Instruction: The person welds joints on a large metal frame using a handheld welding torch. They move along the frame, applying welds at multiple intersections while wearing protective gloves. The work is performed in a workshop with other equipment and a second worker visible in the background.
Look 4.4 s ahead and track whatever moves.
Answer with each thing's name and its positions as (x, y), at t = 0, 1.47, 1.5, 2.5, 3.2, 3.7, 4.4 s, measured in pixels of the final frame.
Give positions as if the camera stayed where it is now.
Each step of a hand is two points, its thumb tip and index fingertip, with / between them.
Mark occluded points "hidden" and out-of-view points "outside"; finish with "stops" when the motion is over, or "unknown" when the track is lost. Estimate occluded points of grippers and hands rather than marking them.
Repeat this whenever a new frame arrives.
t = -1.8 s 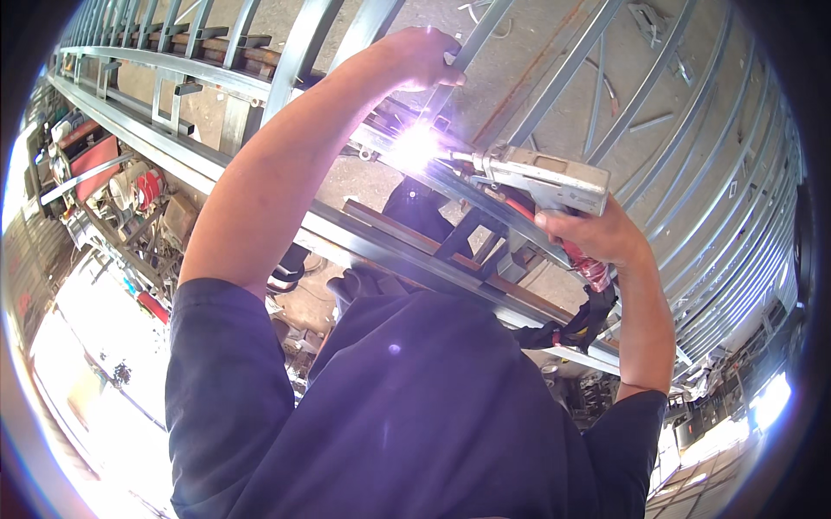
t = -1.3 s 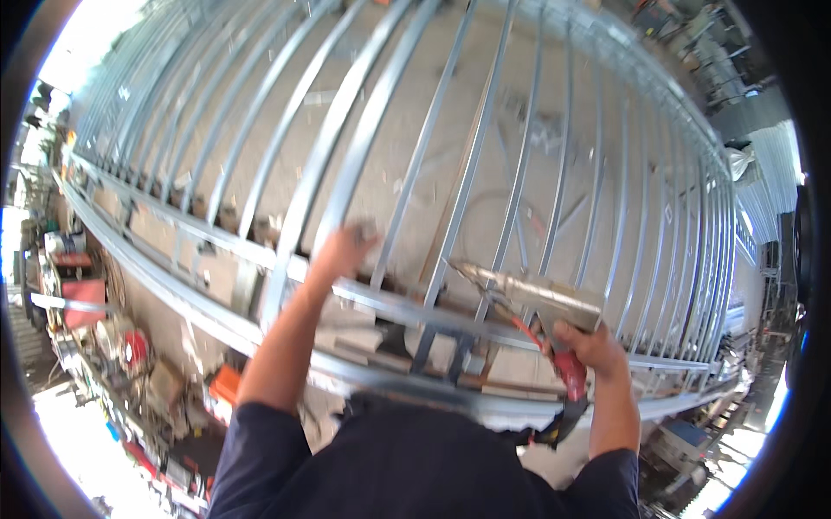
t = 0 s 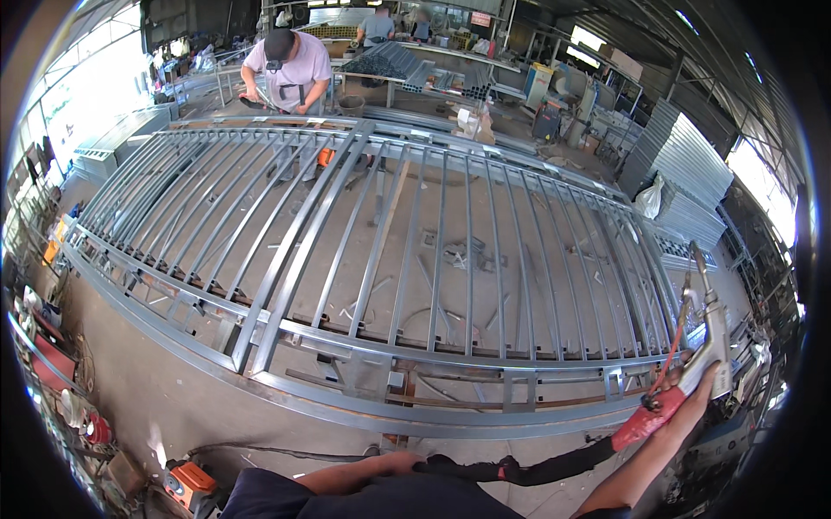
silver handheld laser welding torch: (713, 350) (436, 296) (432, 296) (398, 305) (400, 306) (402, 306) (439, 306)
left hand: (424, 478)/(425, 467) (364, 347)/(359, 347) (350, 334)/(344, 332) (362, 315)/(350, 311) (362, 313)/(354, 311) (361, 313)/(354, 311) (378, 300)/(369, 294)
right hand: (713, 364)/(690, 354) (447, 297)/(444, 305) (441, 299)/(438, 306) (402, 310)/(397, 315) (403, 312)/(397, 316) (405, 312)/(400, 318) (445, 309)/(440, 316)

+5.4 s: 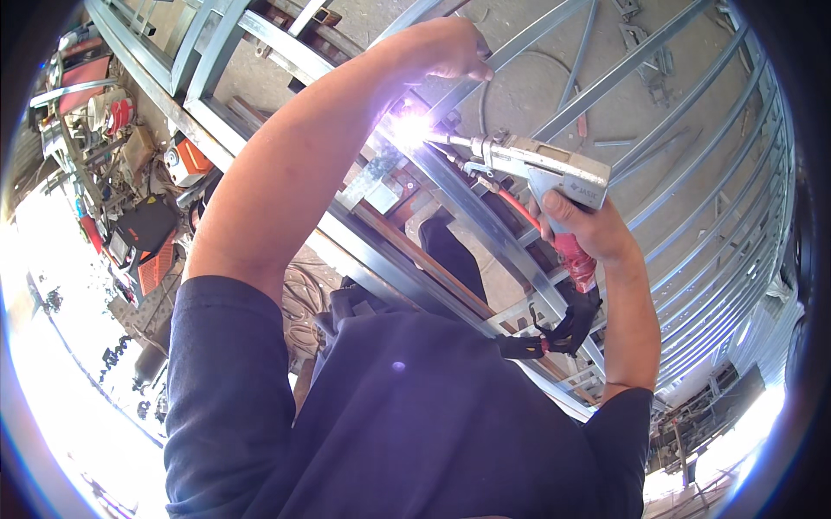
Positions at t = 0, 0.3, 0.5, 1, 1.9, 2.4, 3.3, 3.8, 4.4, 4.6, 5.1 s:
silver handheld laser welding torch: (548, 167) (548, 168) (549, 169) (552, 174) (583, 232) (582, 232) (586, 237) (601, 254) (599, 278) (598, 280) (600, 274)
left hand: (489, 78)/(480, 50) (489, 80)/(480, 51) (490, 79)/(481, 51) (486, 77)/(481, 50) (529, 134)/(522, 103) (528, 134)/(526, 107) (528, 134)/(526, 104) (528, 132)/(525, 102) (563, 182)/(559, 153) stops
right hand: (543, 198)/(530, 175) (543, 198)/(533, 179) (545, 201)/(534, 179) (546, 208)/(536, 189) (581, 264)/(570, 246) (578, 263)/(566, 235) (580, 269)/(569, 246) (598, 283)/(588, 259) (596, 306)/(586, 285) (597, 306)/(586, 283) (598, 300)/(587, 276)

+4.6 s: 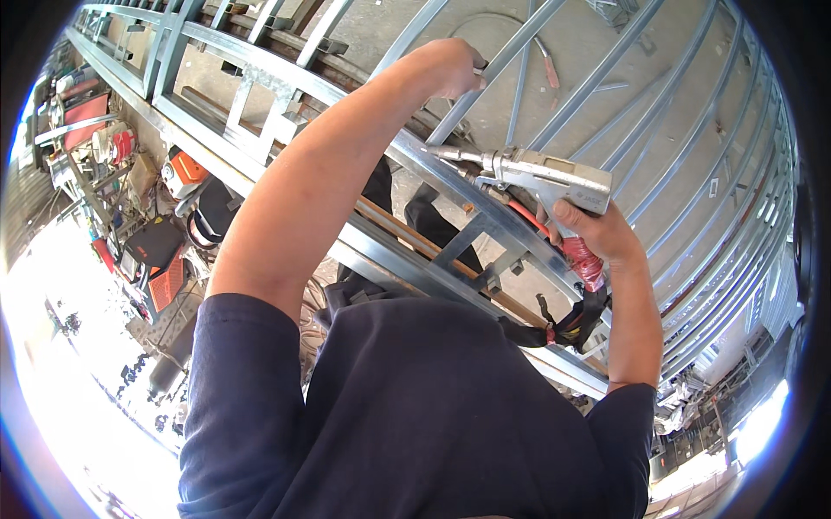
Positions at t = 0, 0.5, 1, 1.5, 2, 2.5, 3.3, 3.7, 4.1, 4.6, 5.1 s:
silver handheld laser welding torch: (551, 176) (550, 168) (551, 169) (554, 172) (558, 176) (594, 209) (595, 234) stops
left hand: (483, 87)/(478, 64) (484, 87)/(478, 63) (482, 87)/(478, 63) (481, 86)/(478, 61) (480, 85)/(477, 61) (481, 80)/(482, 56) (534, 136)/(526, 115) stops
right hand: (554, 205)/(542, 189) (552, 197)/(540, 180) (551, 198)/(537, 182) (552, 204)/(538, 177) (555, 209)/(544, 187) (592, 241)/(580, 216) (593, 265)/(579, 239) (595, 263)/(583, 241) (593, 261)/(582, 241) (593, 259)/(580, 236) (595, 264)/(582, 245)

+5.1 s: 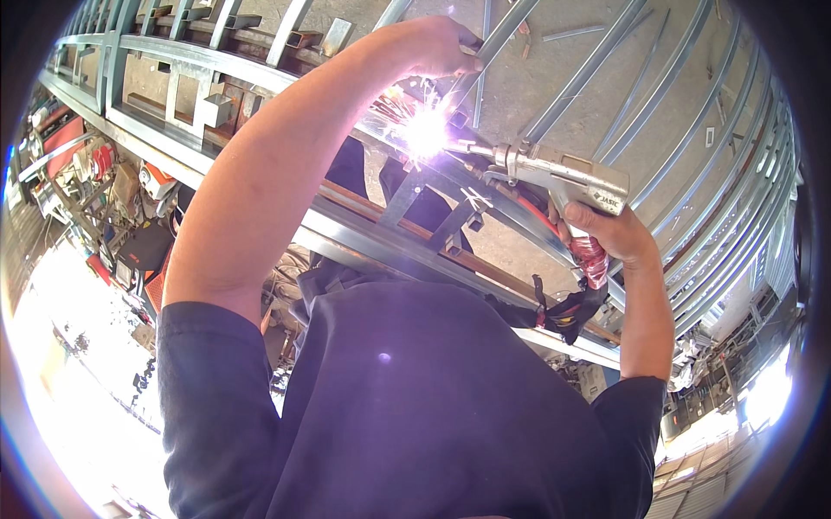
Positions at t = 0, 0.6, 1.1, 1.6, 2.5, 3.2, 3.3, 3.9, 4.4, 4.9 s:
silver handheld laser welding torch: (567, 176) (572, 182) (617, 216) (592, 250) (178, 128) (178, 119) (180, 118) (181, 118) (181, 136) (230, 154)
left hand: (481, 68)/(477, 48) (483, 72)/(481, 48) (484, 31)/(473, 6) (210, 84)/(170, 82) (234, 94)/(193, 69) stops
right hand: (567, 212)/(551, 191) (571, 216)/(557, 191) (616, 254)/(608, 234) (575, 319)/(582, 270) (190, 155)/(171, 105) (192, 142)/(168, 98) (195, 142)/(169, 98) (194, 140)/(172, 97) (198, 164)/(167, 111) (248, 186)/(219, 131)

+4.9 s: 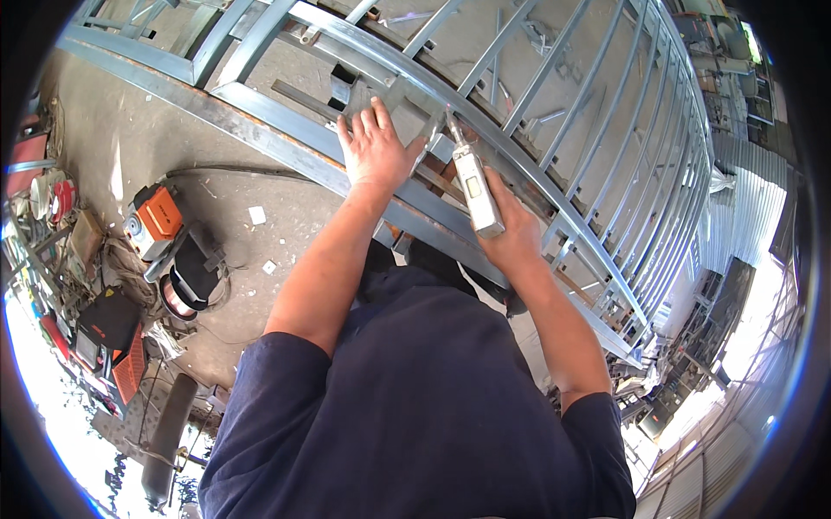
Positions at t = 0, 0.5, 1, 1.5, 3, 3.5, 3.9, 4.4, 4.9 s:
silver handheld laser welding torch: (476, 189) (472, 185) (477, 187) (519, 210) (453, 136) (457, 139) (504, 157) (495, 164) (495, 165)
left hand: (422, 140)/(374, 98) (422, 138)/(370, 96) (423, 138)/(369, 96) (333, 132)/(272, 120) (271, 141)/(259, 174) stops
right hand: (477, 220)/(487, 168) (475, 209)/(483, 163) (477, 210)/(487, 164) (510, 241)/(524, 186) (460, 173)/(442, 155) (464, 176)/(447, 159) (512, 193)/(503, 181) (504, 199)/(492, 188) (504, 200)/(491, 188)

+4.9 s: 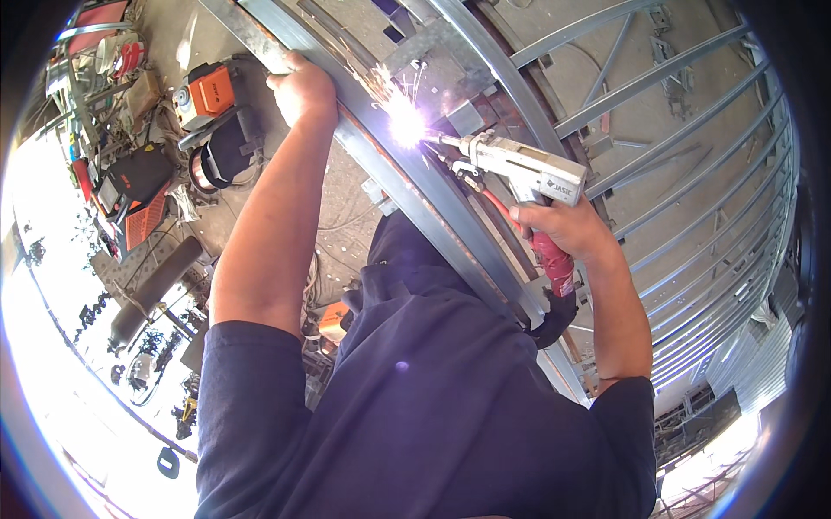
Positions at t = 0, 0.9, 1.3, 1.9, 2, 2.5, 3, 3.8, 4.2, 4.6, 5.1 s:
silver handheld laser welding torch: (526, 166) (563, 187) (646, 394) (616, 375) (606, 358) (571, 332) (608, 354) (595, 352) (568, 336) (568, 320) (565, 321)
left hand: (290, 52)/(281, 80) (294, 48)/(283, 75) (286, 39)/(283, 58) (547, 260)/(544, 222) (546, 261)/(541, 224) (545, 259)/(540, 233) (615, 200)/(627, 168) (617, 182)/(624, 155) (545, 260)/(545, 237) stops
right hand: (515, 212)/(510, 190) (544, 239)/(547, 214) (606, 395)/(617, 383) (595, 391)/(624, 362) (588, 375)/(617, 346) (563, 343)/(589, 323) (588, 364)/(625, 346) (581, 361)/(614, 342) (553, 348)/(588, 327) (561, 332)/(584, 313) (557, 331)/(583, 315)

